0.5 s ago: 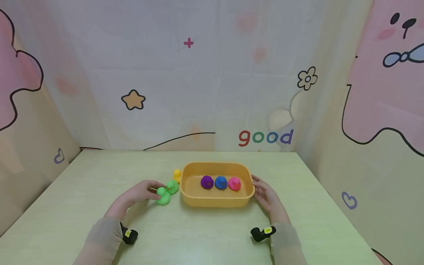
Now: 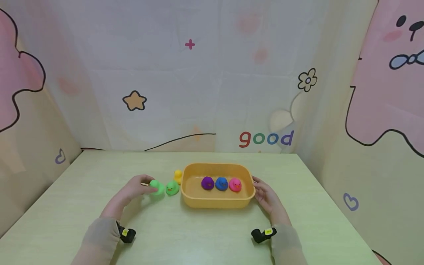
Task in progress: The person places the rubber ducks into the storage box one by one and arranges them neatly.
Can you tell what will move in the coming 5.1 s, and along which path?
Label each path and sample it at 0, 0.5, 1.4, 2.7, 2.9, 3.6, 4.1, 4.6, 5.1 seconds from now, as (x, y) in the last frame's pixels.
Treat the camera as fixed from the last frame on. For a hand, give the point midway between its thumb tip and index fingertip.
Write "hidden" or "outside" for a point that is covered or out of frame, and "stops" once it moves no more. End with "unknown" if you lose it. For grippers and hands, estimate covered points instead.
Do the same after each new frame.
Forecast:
green rubber duck: (156, 188) (152, 189) (151, 192) (152, 191) (151, 189) (146, 179) (149, 178) (156, 176) (167, 166)
left hand: (163, 182) (157, 183) (157, 180) (160, 187) (160, 184) (154, 175) (157, 175) (163, 172) (174, 162)

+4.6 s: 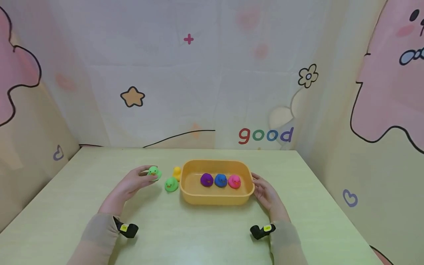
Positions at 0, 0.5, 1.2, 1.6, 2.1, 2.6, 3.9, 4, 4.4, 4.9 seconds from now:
green rubber duck: (154, 173) (165, 163) (203, 165) (222, 175) (235, 182) (239, 189) (236, 193) stops
left hand: (162, 169) (173, 160) (207, 163) (226, 172) (238, 182) (240, 187) (227, 179) (222, 176) (195, 166) (179, 173)

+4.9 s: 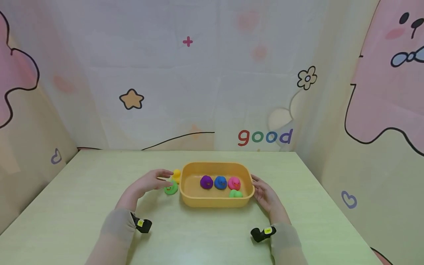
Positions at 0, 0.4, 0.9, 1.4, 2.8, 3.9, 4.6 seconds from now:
green rubber duck: (171, 188) (171, 188) (171, 187) (165, 184) (161, 174) (178, 165) (213, 176)
left hand: (179, 176) (178, 182) (177, 184) (172, 180) (167, 170) (183, 162) (215, 173)

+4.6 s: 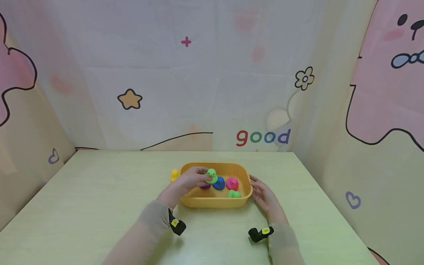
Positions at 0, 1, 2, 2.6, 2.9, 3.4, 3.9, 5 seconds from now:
green rubber duck: (211, 176) (223, 191) (220, 194) stops
yellow rubber duck: (174, 175) (174, 175) (174, 175) (174, 175) (174, 175) (174, 177) (170, 172) (161, 177)
left hand: (214, 173) (224, 189) (214, 179) (183, 164) (182, 167) (181, 171) (174, 167) (167, 172)

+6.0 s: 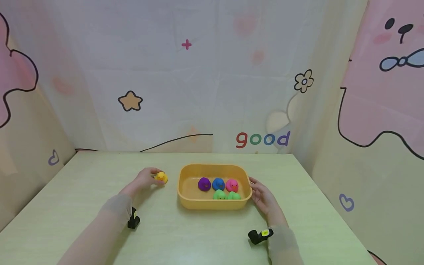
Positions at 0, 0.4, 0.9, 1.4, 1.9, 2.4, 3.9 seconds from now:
yellow rubber duck: (162, 177) (161, 176) (162, 167) (171, 164) (189, 169) (206, 185) (204, 196)
left hand: (169, 176) (169, 172) (170, 165) (178, 162) (193, 167) (210, 181) (206, 191)

